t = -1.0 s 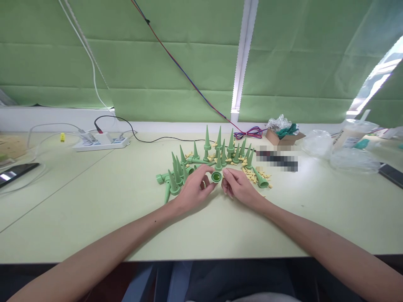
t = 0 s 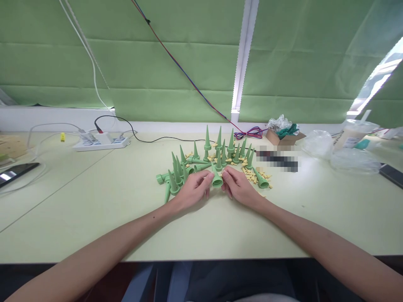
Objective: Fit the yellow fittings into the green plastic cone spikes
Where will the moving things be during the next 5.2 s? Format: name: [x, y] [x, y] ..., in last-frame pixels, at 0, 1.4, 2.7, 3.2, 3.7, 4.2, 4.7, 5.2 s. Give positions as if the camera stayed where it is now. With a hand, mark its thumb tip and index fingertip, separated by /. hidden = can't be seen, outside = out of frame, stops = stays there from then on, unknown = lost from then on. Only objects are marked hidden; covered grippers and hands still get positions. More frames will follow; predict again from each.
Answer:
left hand: [214, 173]/[210, 188] [217, 182]/[214, 180] [215, 174]/[209, 188] [218, 178]/[211, 187] [220, 185]/[215, 178] [217, 183]/[216, 179] [212, 170]/[213, 188] [215, 174]/[215, 187]

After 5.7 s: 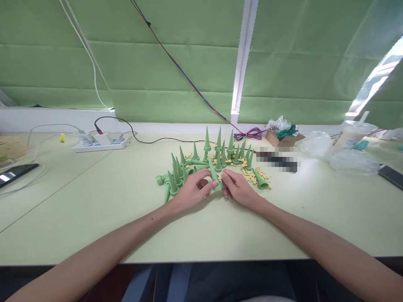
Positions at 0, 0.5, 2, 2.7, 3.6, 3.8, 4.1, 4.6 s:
left hand: [219, 181]/[212, 186] [217, 184]/[213, 190] [217, 177]/[211, 188] [219, 185]/[212, 180] [212, 173]/[211, 185] [213, 172]/[214, 191] [215, 174]/[216, 189] [216, 177]/[216, 182]

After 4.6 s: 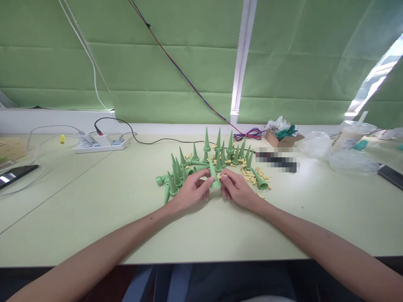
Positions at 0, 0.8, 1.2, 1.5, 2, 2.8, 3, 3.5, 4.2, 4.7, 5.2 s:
left hand: [216, 178]/[215, 182] [216, 185]/[217, 184] [216, 184]/[220, 179] [214, 177]/[213, 181] [217, 179]/[213, 190] [220, 184]/[208, 186] [219, 185]/[208, 186] [216, 184]/[215, 184] [212, 180]/[212, 176] [211, 172]/[210, 189] [215, 177]/[212, 187]
right hand: [221, 175]/[224, 186] [221, 174]/[229, 193] [222, 172]/[228, 191] [225, 168]/[228, 184] [223, 173]/[225, 186] [222, 174]/[227, 188] [223, 173]/[226, 189] [222, 173]/[228, 192] [223, 170]/[225, 187] [221, 173]/[224, 187] [220, 175]/[224, 186]

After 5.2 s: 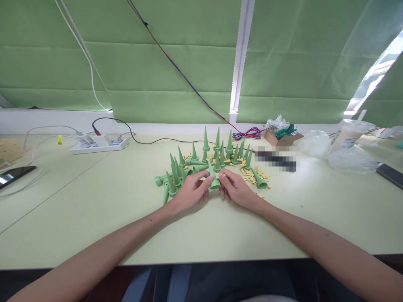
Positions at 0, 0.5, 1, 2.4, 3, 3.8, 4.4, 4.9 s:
left hand: [214, 177]/[211, 186] [217, 180]/[209, 184] [217, 183]/[211, 185] [214, 176]/[206, 193] [220, 184]/[212, 185] [218, 187]/[212, 187] [214, 182]/[209, 190] [214, 173]/[215, 189]
right hand: [219, 174]/[223, 186] [219, 175]/[224, 186] [219, 174]/[227, 191] [220, 173]/[222, 188] [223, 172]/[225, 188] [224, 170]/[229, 193] [223, 171]/[225, 188] [223, 172]/[224, 186]

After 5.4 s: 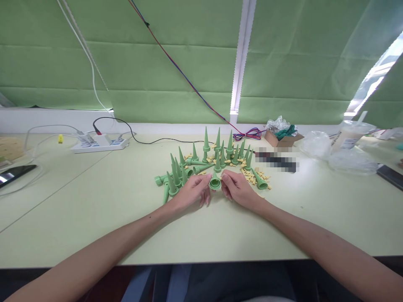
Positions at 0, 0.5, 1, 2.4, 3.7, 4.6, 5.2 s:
left hand: [214, 174]/[214, 193] [216, 180]/[214, 188] [218, 186]/[213, 187] [215, 183]/[220, 179] [222, 189]/[215, 184] [211, 178]/[210, 184] [219, 182]/[215, 192]

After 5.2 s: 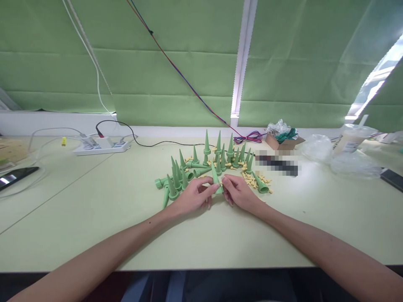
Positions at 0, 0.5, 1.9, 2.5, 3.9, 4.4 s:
green plastic cone spike: [216, 181] [217, 186] [218, 190] [218, 184] stops
right hand: [222, 177]/[227, 193] [220, 177]/[231, 201] [222, 177]/[228, 196] [221, 176]/[231, 195] [219, 182]/[226, 194] [221, 179]/[231, 199]

